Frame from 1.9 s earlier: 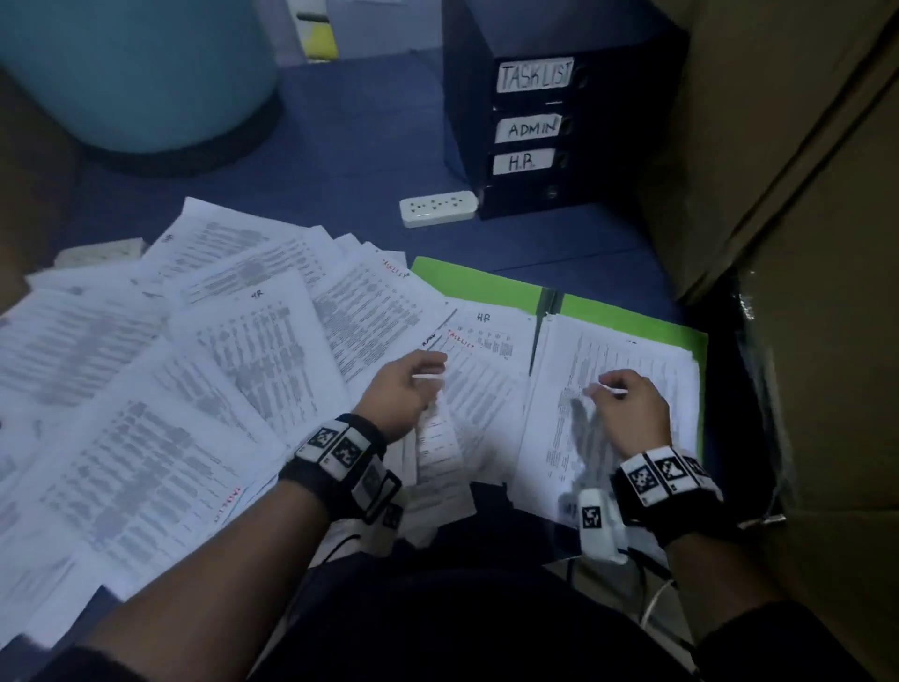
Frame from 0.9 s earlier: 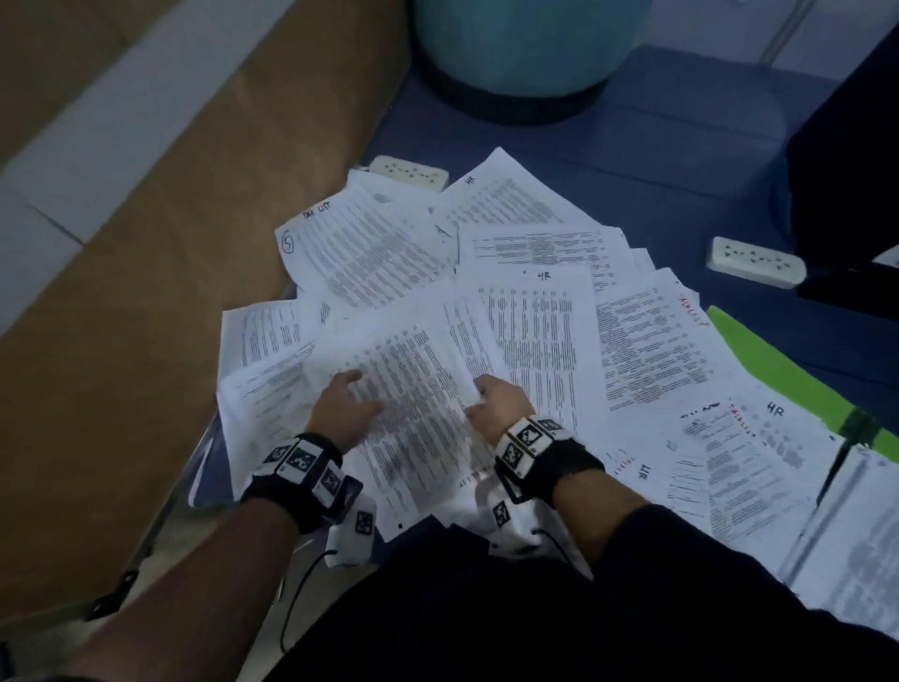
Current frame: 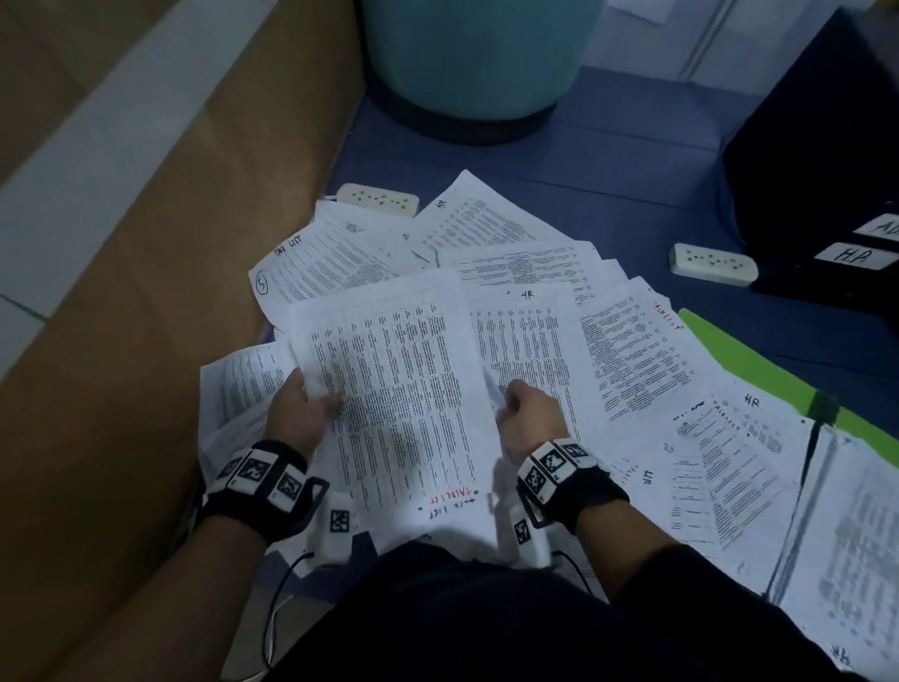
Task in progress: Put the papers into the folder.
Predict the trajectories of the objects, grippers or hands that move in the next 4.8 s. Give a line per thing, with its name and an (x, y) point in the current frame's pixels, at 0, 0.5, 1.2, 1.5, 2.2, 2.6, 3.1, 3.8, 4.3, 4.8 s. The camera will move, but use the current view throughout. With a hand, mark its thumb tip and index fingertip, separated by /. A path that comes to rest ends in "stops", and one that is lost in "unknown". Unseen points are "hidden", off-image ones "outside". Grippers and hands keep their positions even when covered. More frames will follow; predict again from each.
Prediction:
stack of printed sheets with red tasklist label: (395, 401) (432, 390) (446, 424) (463, 390) (524, 342) (554, 337) (504, 416) (509, 415) (538, 389) (672, 394)
left hand: (338, 397)/(335, 373) (374, 362)/(371, 353) (393, 401)/(386, 383) (418, 362)/(431, 341) (456, 319)/(461, 305) (480, 313)/(483, 298) (458, 364)/(453, 366) (465, 368)/(464, 358) (473, 353)/(490, 341) (543, 336)/(568, 315)
right hand: (516, 412)/(507, 412) (540, 384)/(546, 383) (571, 402)/(583, 393) (607, 374)/(607, 374) (608, 365)/(607, 348) (628, 379)/(625, 358) (661, 381)/(713, 373) (674, 392)/(739, 380) (797, 382)/(798, 381) (830, 359)/(851, 355)

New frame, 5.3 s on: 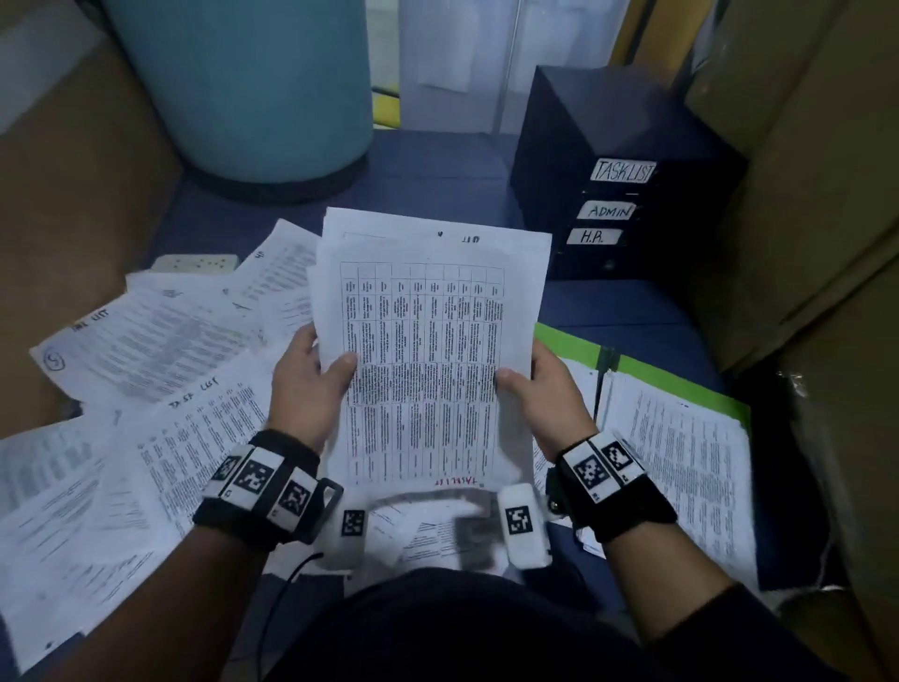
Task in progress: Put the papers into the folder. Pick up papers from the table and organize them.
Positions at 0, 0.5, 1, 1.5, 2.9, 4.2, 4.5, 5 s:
stack of printed sheets with red tasklist label: (426, 359) (411, 381) (425, 368) (558, 381) (643, 461) stops
stack of printed sheets with admin label: hidden (222, 467) (222, 467) (222, 467) (222, 467) (86, 442) (147, 439) (192, 395)
left hand: (351, 353)/(336, 317) (349, 391)/(323, 370) (348, 404)/(353, 388) (487, 383)/(491, 375) (207, 479)/(192, 460) (56, 451)/(49, 421) (97, 450)/(66, 421) (135, 415)/(138, 405)
right hand: (496, 371)/(492, 341) (475, 390)/(485, 356) (490, 403)/(487, 377) (634, 404)/(634, 402) (325, 443)/(339, 426) (252, 435)/(256, 428) (337, 349)/(333, 347) (294, 369)/(284, 363)

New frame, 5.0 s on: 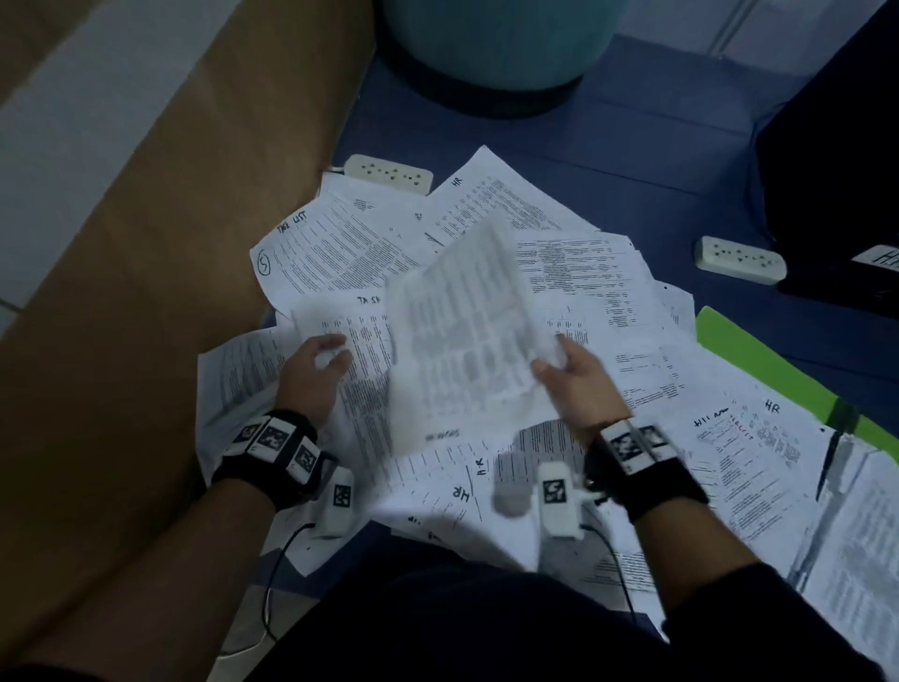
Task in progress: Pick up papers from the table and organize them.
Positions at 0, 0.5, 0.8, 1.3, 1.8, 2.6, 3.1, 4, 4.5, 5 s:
stack of printed sheets with admin label: (435, 366) (419, 364) (461, 352) (468, 382) (446, 393) (650, 247) (617, 377) (683, 364) (892, 517) outside
left hand: (345, 352)/(345, 339) (370, 346)/(323, 291) (390, 338)/(380, 295) (402, 362)/(400, 333) (379, 361)/(385, 343) (492, 280)/(499, 231) (528, 350)/(531, 312) (581, 329)/(573, 291) (813, 484)/(827, 429) (851, 550)/(839, 506)
right hand: (536, 358)/(525, 348) (563, 405)/(619, 387) (609, 379)/(612, 380) (547, 376)/(546, 379) (531, 374)/(543, 360) (715, 312)/(752, 268) (678, 375)/(692, 352) (767, 388)/(800, 371) outside outside

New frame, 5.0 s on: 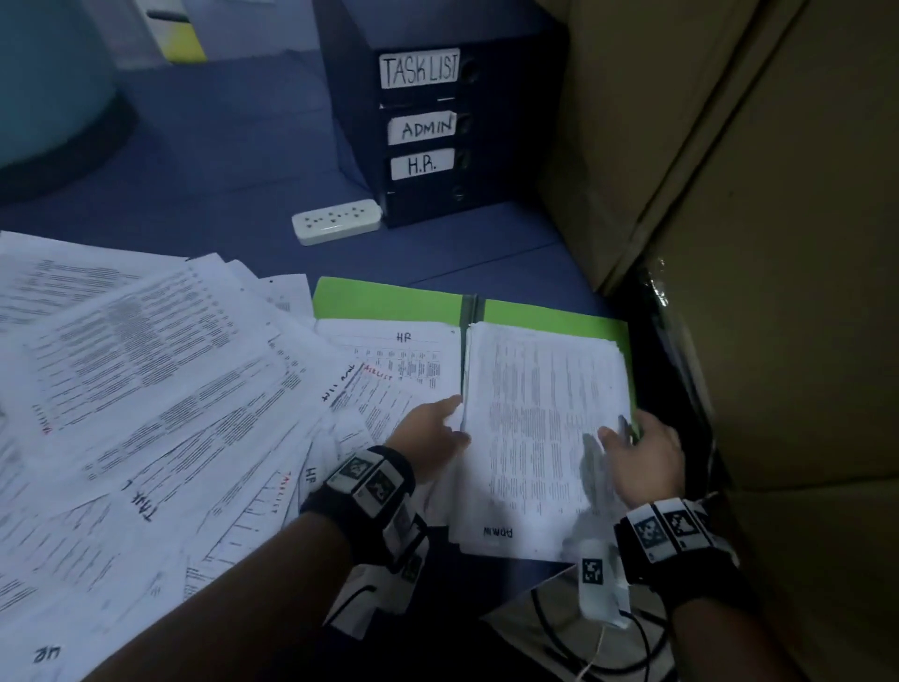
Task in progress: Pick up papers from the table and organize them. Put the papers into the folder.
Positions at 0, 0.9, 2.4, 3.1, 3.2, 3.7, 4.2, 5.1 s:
stack of printed sheets with admin label: (541, 436) (482, 370) stops
thick stack of printed table sheets: (126, 359) (120, 345) (76, 475) (69, 399) (64, 419) (25, 389) (31, 313) outside
left hand: (459, 435)/(457, 397) (110, 445)/(103, 411) outside outside outside outside outside outside
right hand: (602, 429)/(624, 420) (233, 339)/(275, 314) (237, 354)/(258, 326) (190, 304)/(170, 306) (222, 318)/(235, 324) (239, 315)/(231, 319) (186, 202)/(173, 224) (0, 444)/(23, 466)

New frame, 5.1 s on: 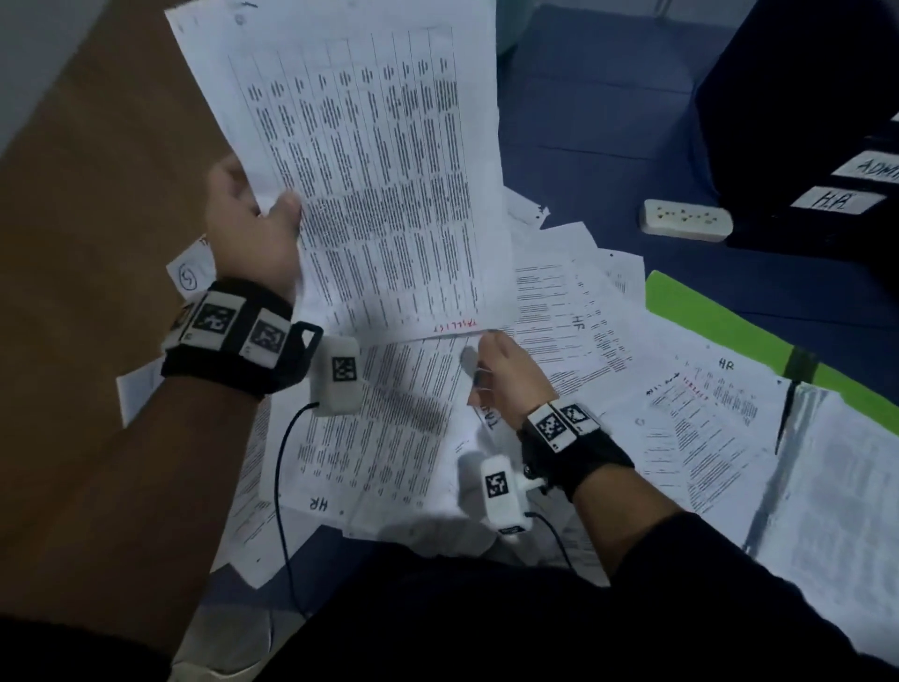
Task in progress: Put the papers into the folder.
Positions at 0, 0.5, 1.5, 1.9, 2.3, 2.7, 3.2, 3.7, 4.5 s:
thick stack of printed table sheets: (368, 176) (308, 143) (426, 369) (480, 320) (529, 273) (456, 317) (453, 369) (457, 371) (570, 393)
left hand: (290, 196)/(261, 164) (209, 167)/(191, 120) (368, 320)/(375, 313) (416, 263)/(421, 239) (444, 217)/(461, 206) (386, 280)/(391, 267) (396, 308)/(404, 285) (387, 321)/(412, 295) (501, 341)/(525, 335)
right hand: (475, 332)/(469, 353) (569, 336)/(560, 322) (578, 349)/(580, 347) (627, 303)/(623, 300) (676, 259)/(667, 252) (591, 370)/(642, 359) (635, 367)/(635, 362) (597, 405)/(621, 391) (780, 354)/(759, 347)

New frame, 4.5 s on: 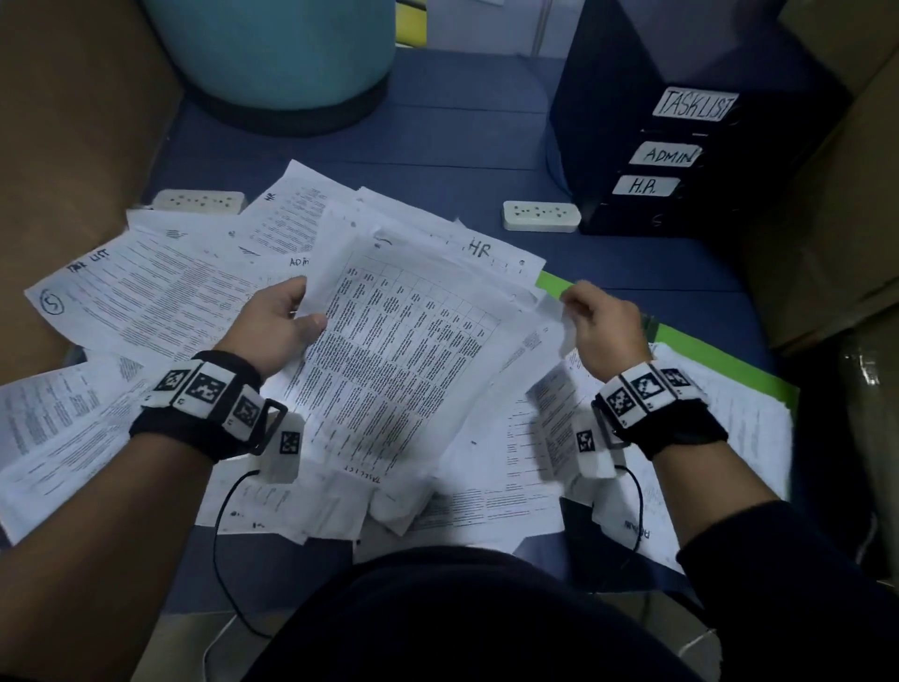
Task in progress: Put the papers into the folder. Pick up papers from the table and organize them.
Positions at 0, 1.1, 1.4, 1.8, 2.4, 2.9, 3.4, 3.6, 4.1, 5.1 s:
thick stack of printed table sheets: (398, 359) (390, 357) (424, 334) (429, 287) (393, 306) (378, 309) (368, 304) (381, 315) (611, 389) (729, 444)
left hand: (325, 317)/(340, 307) (327, 311)/(321, 308) (356, 284)/(372, 260) (326, 263)/(337, 231) (304, 300)/(284, 285) (305, 313)/(290, 285) (279, 292)/(275, 287) (302, 338)/(304, 320) (531, 370)/(538, 349) (434, 355)/(422, 325)
right hand: (575, 306)/(561, 303) (552, 323)/(551, 324) (555, 279)/(556, 281) (556, 241)/(550, 230) (463, 282)/(498, 247) (483, 229)/(485, 237) (460, 299)/(463, 266) (447, 347)/(455, 321) (683, 405)/(686, 395) (548, 363)/(556, 357)

